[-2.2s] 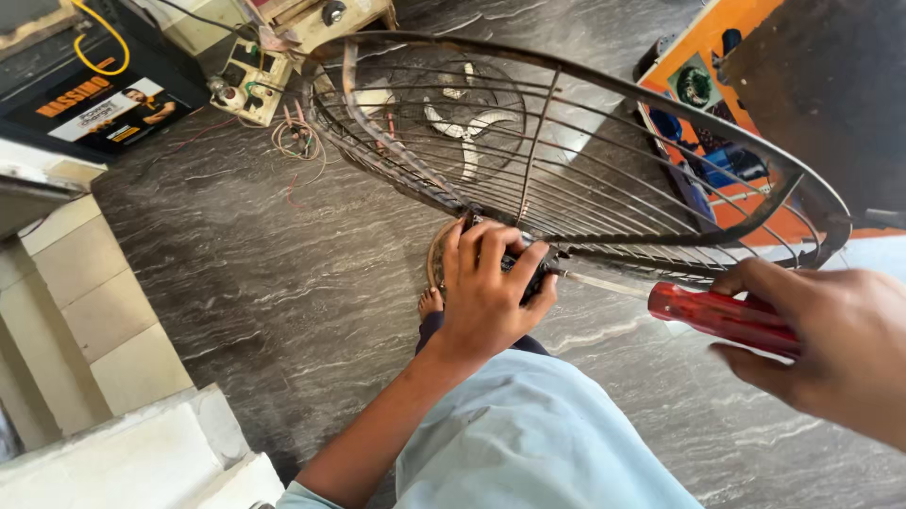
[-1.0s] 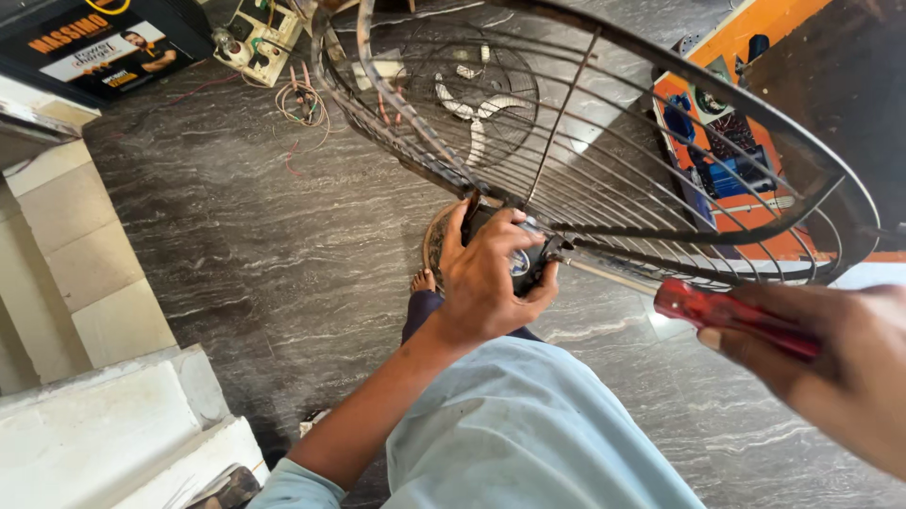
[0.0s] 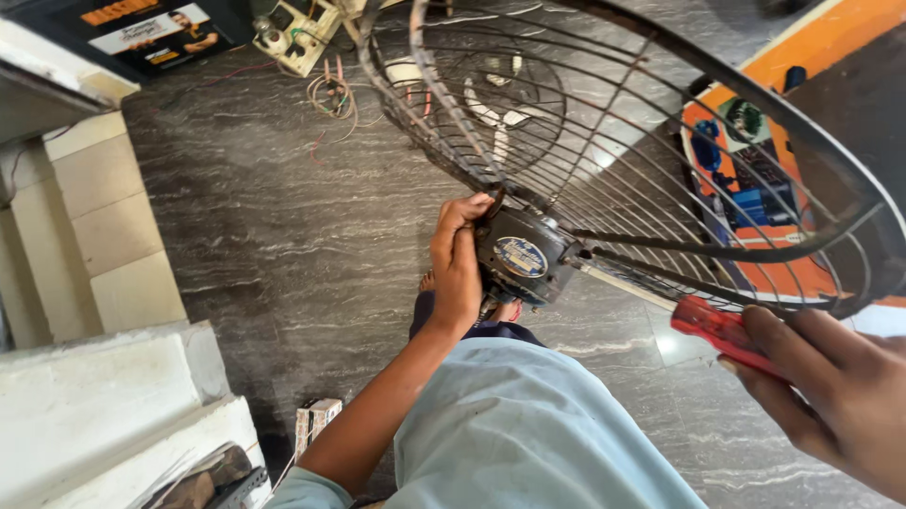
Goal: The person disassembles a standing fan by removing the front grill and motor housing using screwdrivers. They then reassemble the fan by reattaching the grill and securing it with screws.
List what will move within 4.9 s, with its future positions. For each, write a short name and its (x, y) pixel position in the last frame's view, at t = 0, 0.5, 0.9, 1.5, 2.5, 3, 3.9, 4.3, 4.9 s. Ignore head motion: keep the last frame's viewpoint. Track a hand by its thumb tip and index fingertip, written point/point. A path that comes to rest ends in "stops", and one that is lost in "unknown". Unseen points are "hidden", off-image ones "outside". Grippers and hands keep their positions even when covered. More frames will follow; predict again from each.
red-handled screwdriver: (704, 321) (701, 321) (736, 380) outside outside outside (749, 429) (564, 411) (422, 317)
black standing fan with rear grill: (527, 240) (524, 238) (526, 234) (448, 204) stops
small metal screw: hidden hidden hidden hidden hidden hidden (624, 454) (481, 419) (348, 302)
left hand: (467, 222)/(488, 214) (468, 212)/(487, 202) (506, 221)/(488, 186) (866, 431)/outside outside outside (616, 454)/(602, 440) (471, 425)/(473, 412) (338, 310)/(349, 299)
right hand: (744, 371)/(747, 309) (714, 365)/(736, 317) (752, 421)/(757, 393) outside outside outside (782, 426)/(746, 411) (592, 418)/(571, 392) (442, 337)/(439, 306)

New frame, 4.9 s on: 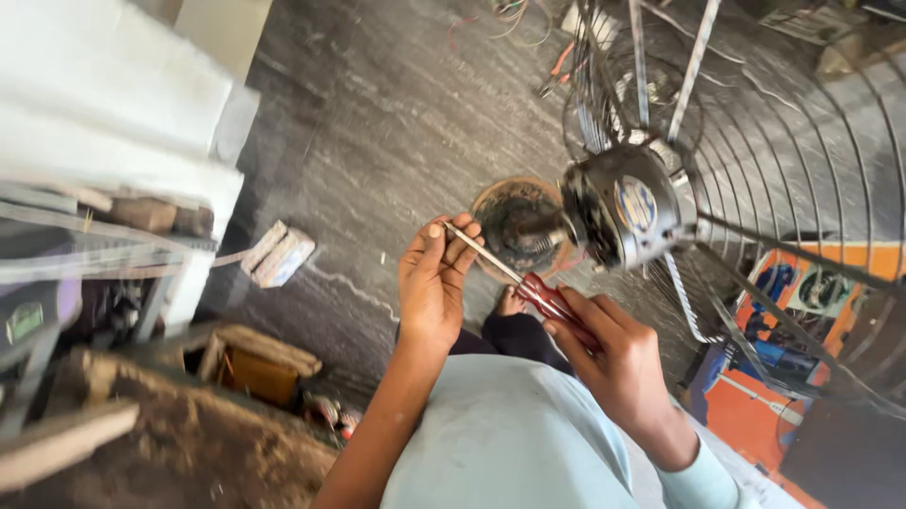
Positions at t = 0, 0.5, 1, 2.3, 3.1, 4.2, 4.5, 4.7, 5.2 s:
red-handled screwdriver: (535, 291) (539, 186) (538, 163) (399, 150) (394, 147) (396, 142) (402, 141) stops
small metal screw: (447, 225) (480, 46) (567, 8) (510, 80) (494, 98) (510, 99) (516, 99) stops
left hand: (432, 228)/(449, 222) (466, 47)/(487, 52) outside/(579, 14) (507, 70)/(508, 87) (502, 87)/(502, 96) (510, 91)/(508, 107) (517, 89)/(518, 101) stops
right hand: (550, 328)/(563, 290) (530, 227)/(563, 193) (521, 181)/(577, 172) (375, 142)/(388, 170) (376, 130)/(394, 162) (379, 125)/(402, 155) (380, 132)/(402, 149) stops

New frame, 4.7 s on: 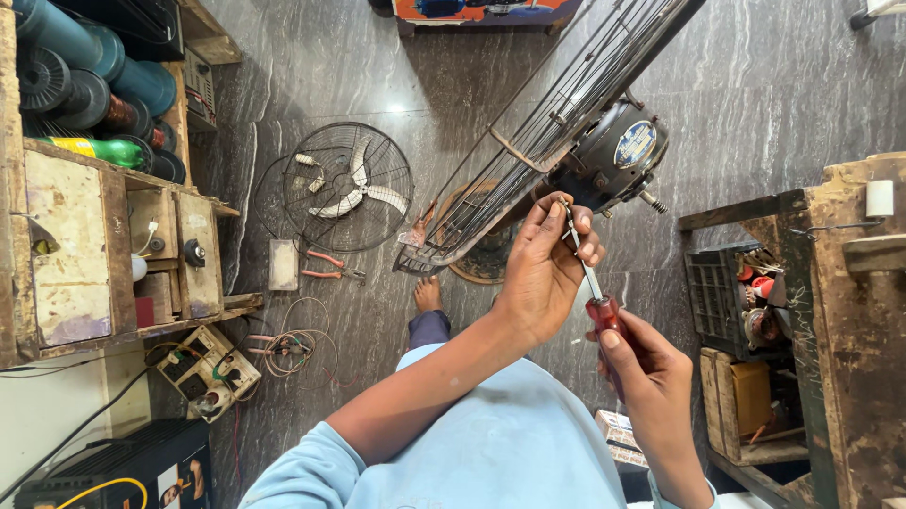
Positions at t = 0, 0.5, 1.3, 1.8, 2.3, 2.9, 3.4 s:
red-handled screwdriver: (603, 312) (607, 310) (589, 313) (582, 317) (580, 319) (593, 329) (662, 309)
small metal screw: (563, 202) (568, 198) (598, 184) (596, 193) (600, 196) (597, 204) (620, 286)
left hand: (554, 206)/(568, 204) (555, 202)/(573, 200) (586, 185)/(592, 195) (584, 195)/(593, 198) (590, 200)/(600, 204) (584, 206)/(597, 211) (608, 273)/(613, 275)
right hand: (608, 337)/(604, 308) (611, 334)/(611, 303) (594, 324)/(578, 303) (590, 323)/(568, 303) (593, 323)/(571, 307) (608, 341)/(590, 319) (614, 301)/(624, 277)

